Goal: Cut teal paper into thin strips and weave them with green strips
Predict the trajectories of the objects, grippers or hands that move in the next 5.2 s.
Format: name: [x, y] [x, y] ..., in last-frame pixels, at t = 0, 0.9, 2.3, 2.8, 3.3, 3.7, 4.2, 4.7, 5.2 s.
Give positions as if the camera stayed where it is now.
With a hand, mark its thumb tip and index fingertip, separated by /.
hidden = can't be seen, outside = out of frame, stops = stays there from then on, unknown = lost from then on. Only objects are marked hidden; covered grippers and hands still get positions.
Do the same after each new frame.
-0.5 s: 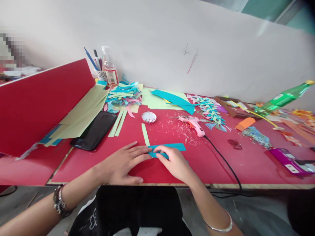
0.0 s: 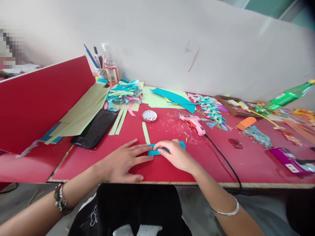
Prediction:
right hand: [159, 148]/[153, 150] [158, 149]/[154, 150] [168, 149]/[164, 143] [161, 152]/[157, 148] [164, 147]/[160, 147] [165, 154]/[162, 149] [167, 150]/[163, 150] [160, 146]/[162, 151] [160, 146]/[165, 151]

